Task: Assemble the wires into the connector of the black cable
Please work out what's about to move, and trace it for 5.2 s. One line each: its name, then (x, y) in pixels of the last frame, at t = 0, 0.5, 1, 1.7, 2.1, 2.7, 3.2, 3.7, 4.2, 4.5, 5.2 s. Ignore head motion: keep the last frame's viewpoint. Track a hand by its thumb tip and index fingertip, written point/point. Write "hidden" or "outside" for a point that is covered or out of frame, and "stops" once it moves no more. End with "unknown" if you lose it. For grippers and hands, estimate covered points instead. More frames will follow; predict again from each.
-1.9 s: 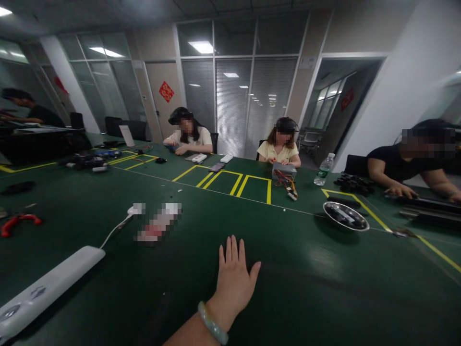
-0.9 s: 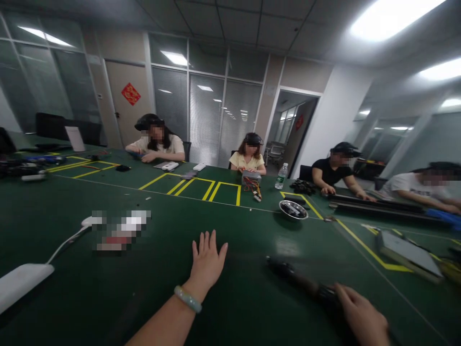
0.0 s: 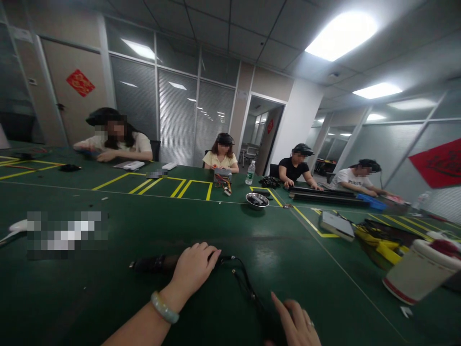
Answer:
left hand: (219, 252)/(218, 252) (219, 254)/(217, 255) (219, 253)/(216, 257) (221, 250)/(223, 244) (220, 254)/(223, 250) (218, 257)/(222, 253) (218, 261)/(222, 259) (220, 261)/(223, 256) stops
right hand: (274, 334)/(270, 297) (270, 303)/(266, 287) (267, 254)/(259, 242) (248, 247)/(245, 246) (241, 246)/(242, 249) (240, 249)/(239, 252) (239, 256)/(235, 257) (237, 254)/(235, 257) (238, 253)/(234, 255) (239, 256)/(236, 259) (235, 261)/(231, 262)

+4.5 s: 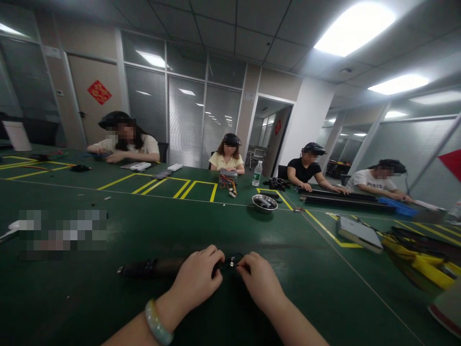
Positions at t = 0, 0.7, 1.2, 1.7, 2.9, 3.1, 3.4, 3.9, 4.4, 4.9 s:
left hand: (217, 270)/(223, 264) (221, 268)/(225, 267) (221, 269)/(225, 268) (221, 275)/(224, 275) stops
right hand: (243, 267)/(240, 270) (238, 273)/(234, 274) (237, 272)/(233, 274) (234, 276)/(232, 279) stops

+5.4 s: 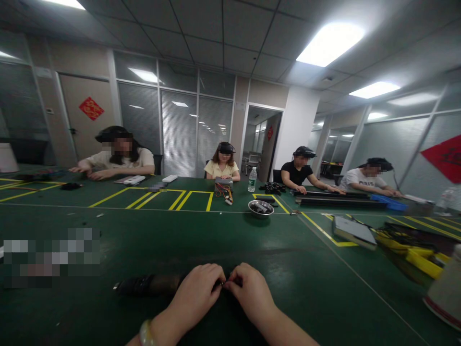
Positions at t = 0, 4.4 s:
black electric screwdriver with cable: (168, 284) (423, 310)
left hand: (217, 287)/(223, 286) (225, 300)/(233, 279)
right hand: (230, 285)/(232, 285) (216, 314)/(214, 268)

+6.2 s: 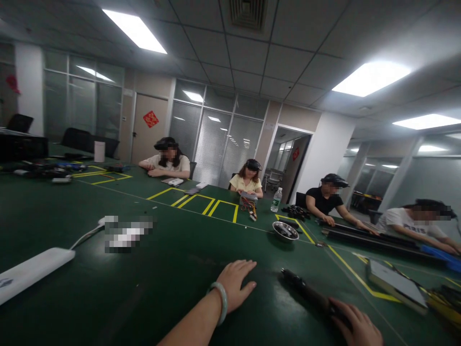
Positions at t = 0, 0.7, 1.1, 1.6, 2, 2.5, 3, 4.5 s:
black electric screwdriver with cable: (314, 297) (296, 283) (289, 283) (298, 289) (294, 284) (254, 271) (218, 260) (233, 267)
left hand: (255, 285)/(257, 263) (247, 286)/(242, 262) (247, 287)/(242, 264) unknown
right hand: (338, 317)/(329, 302) (321, 313)/(326, 282) outside outside (327, 322)/(343, 298) (272, 297)/(276, 278) (238, 276)/(240, 256) (267, 291)/(268, 291)

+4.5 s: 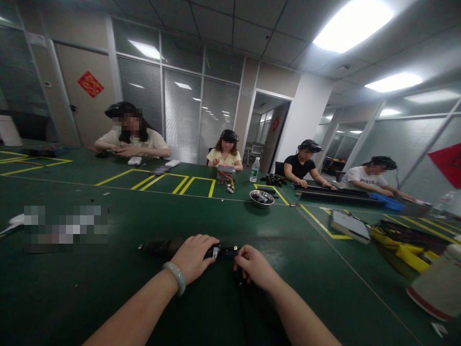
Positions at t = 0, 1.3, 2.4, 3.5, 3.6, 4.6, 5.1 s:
left hand: (214, 258)/(220, 243) (223, 259)/(228, 257) (221, 264)/(227, 263) (226, 258)/(227, 259) (225, 256)/(228, 258) stops
right hand: (237, 258)/(239, 257) (238, 264)/(237, 263) (237, 270)/(235, 267) (235, 262)/(235, 263) stops

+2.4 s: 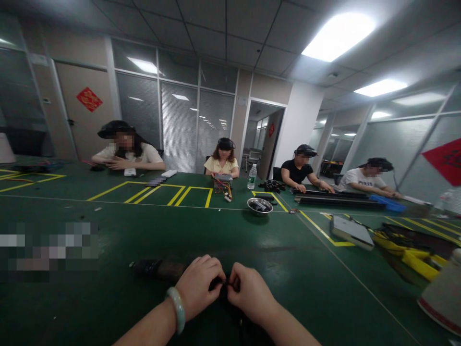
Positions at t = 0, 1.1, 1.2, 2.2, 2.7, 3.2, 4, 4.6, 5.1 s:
left hand: (217, 283)/(223, 281) (222, 275)/(223, 276) (221, 273)/(224, 275) (217, 274)/(224, 274) (218, 274)/(224, 271) (217, 276)/(223, 272) (217, 275)/(224, 269) (218, 275)/(223, 274) (218, 276)/(223, 274)
right hand: (234, 288)/(232, 285) (232, 279)/(232, 280) (232, 275)/(230, 277) stops

